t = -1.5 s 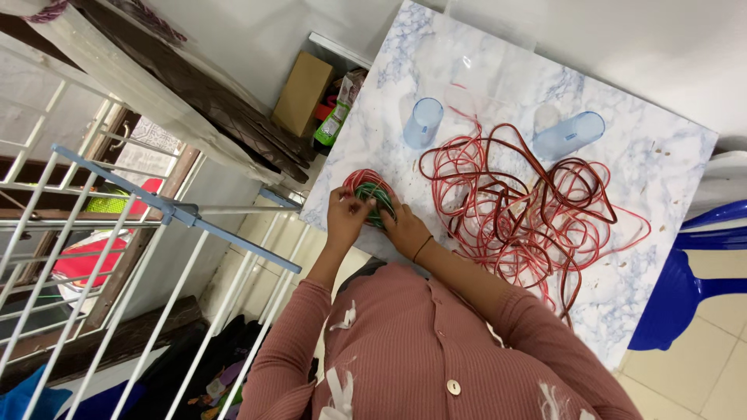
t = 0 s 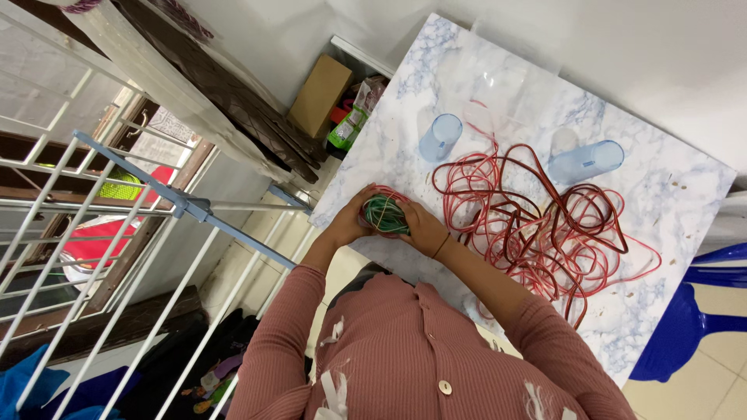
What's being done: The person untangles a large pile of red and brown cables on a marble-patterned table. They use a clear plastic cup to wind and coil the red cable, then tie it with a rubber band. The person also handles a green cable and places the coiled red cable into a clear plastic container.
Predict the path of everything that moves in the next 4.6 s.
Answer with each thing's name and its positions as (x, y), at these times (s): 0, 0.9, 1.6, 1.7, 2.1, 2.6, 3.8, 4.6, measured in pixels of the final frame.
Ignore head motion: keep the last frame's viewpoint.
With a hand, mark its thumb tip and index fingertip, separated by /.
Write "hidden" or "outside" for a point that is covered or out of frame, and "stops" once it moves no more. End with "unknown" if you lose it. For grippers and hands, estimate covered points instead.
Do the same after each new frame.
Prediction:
coiled green and red cable bundle: (385, 212) (383, 214) (381, 209) (380, 208) (377, 211) (379, 211) (407, 220) (407, 220)
left hand: (378, 237)/(379, 191) (377, 235)/(364, 208) (370, 200)/(363, 207) (369, 202)/(362, 207) (365, 203)/(354, 206) (375, 211)/(363, 187) (506, 357)/(523, 356) (598, 314)/(617, 304)
right hand: (400, 238)/(399, 201) (398, 237)/(399, 198) (386, 230)/(393, 186) (394, 233)/(385, 195) (395, 236)/(388, 217) (385, 239)/(392, 197) (453, 281)/(459, 255) (460, 286)/(462, 261)

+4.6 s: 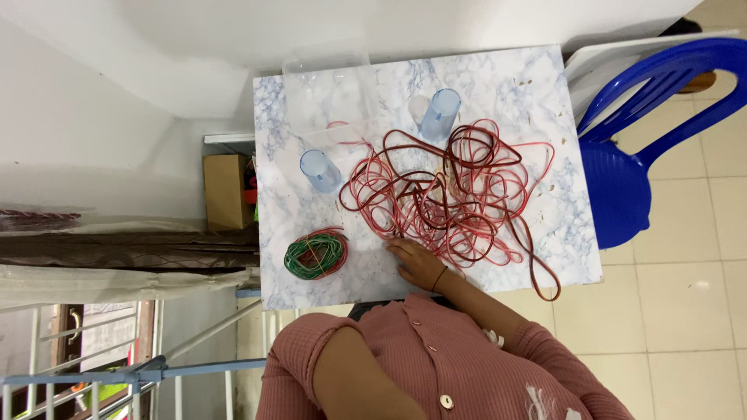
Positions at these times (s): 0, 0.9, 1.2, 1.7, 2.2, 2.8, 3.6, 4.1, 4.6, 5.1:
tangled thin red cable: (441, 207) (440, 209) (432, 204) (451, 210) (452, 215) (459, 210) (429, 225) (413, 221) (421, 215) (463, 212)
thick brown cable: (451, 175) (448, 175) (439, 171) (439, 178) (450, 177) (454, 168) (434, 179) (403, 167) (400, 164) (432, 179)
left hand: (397, 257)/(399, 243) (427, 208)/(417, 192) (406, 207)/(409, 201) (241, 188)/(252, 187) (382, 200)/(363, 165) (474, 241)/(472, 181) (406, 187)/(404, 176) (360, 164)/(354, 150) (350, 159)/(352, 157) (385, 219)/(367, 188)
right hand: (401, 266)/(387, 246) (505, 245)/(507, 236) (520, 255)/(533, 248) (615, 216)/(598, 224) (510, 208)/(548, 186) (459, 287)/(445, 283) (520, 192)/(507, 189) (444, 240)/(440, 225) (508, 177)/(493, 182) (621, 162)/(603, 139)

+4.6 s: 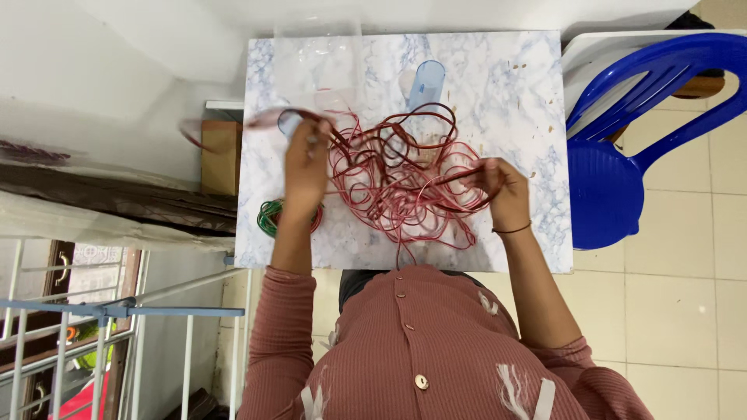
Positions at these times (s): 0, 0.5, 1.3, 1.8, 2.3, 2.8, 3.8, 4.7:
tangled thin red cable: (403, 196) (441, 195) (428, 188) (435, 188) (443, 187) (453, 195) (442, 195) (444, 179)
thick brown cable: (385, 142) (415, 160) (405, 157) (413, 151) (426, 139) (426, 139) (427, 127) (412, 146)
left hand: (327, 126)/(331, 125) (366, 195)/(350, 163) (373, 269)/(368, 235) (404, 234)/(408, 219) (429, 199)/(446, 187) (439, 191)/(447, 187) (451, 156)/(456, 145) (403, 146)/(406, 136)
right hand: (489, 164)/(475, 168) (597, 154)/(584, 130) (466, 204)/(459, 202) (459, 227)/(461, 216) (454, 251)/(454, 237) (452, 241)/(454, 232) (466, 204)/(468, 199) (411, 201)/(408, 190)

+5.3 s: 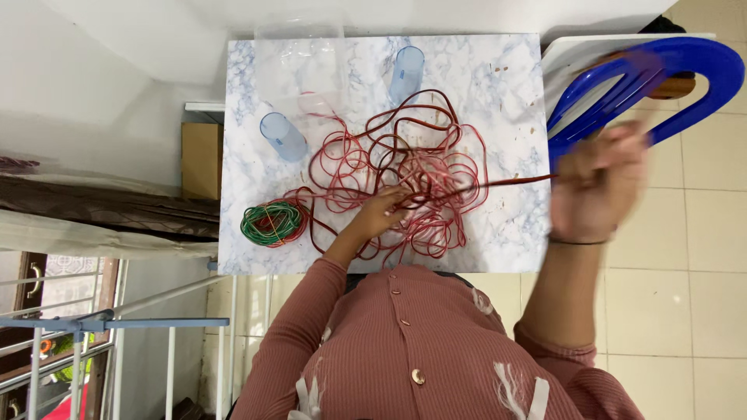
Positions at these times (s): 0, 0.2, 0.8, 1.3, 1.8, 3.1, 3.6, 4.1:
tangled thin red cable: (420, 196) (418, 194) (392, 184) (392, 184) (414, 202) (423, 205) (423, 204) (423, 199)
thick brown cable: (409, 169) (407, 167) (389, 157) (398, 151) (433, 181) (434, 166) (458, 162) (601, 92)
left hand: (407, 214)/(410, 194) (373, 198)/(384, 188) (352, 142)/(356, 143) (424, 214)/(431, 179) (385, 194)/(387, 181) (416, 180)/(411, 173) (409, 207)/(410, 194) (383, 199)/(379, 181)
right hand: (631, 148)/(612, 144) outside/(745, 175) (406, 208)/(399, 217) (431, 205)/(432, 220) (577, 209)/(550, 209) (514, 149)/(502, 141) (488, 148)/(478, 148) outside/(720, 60)

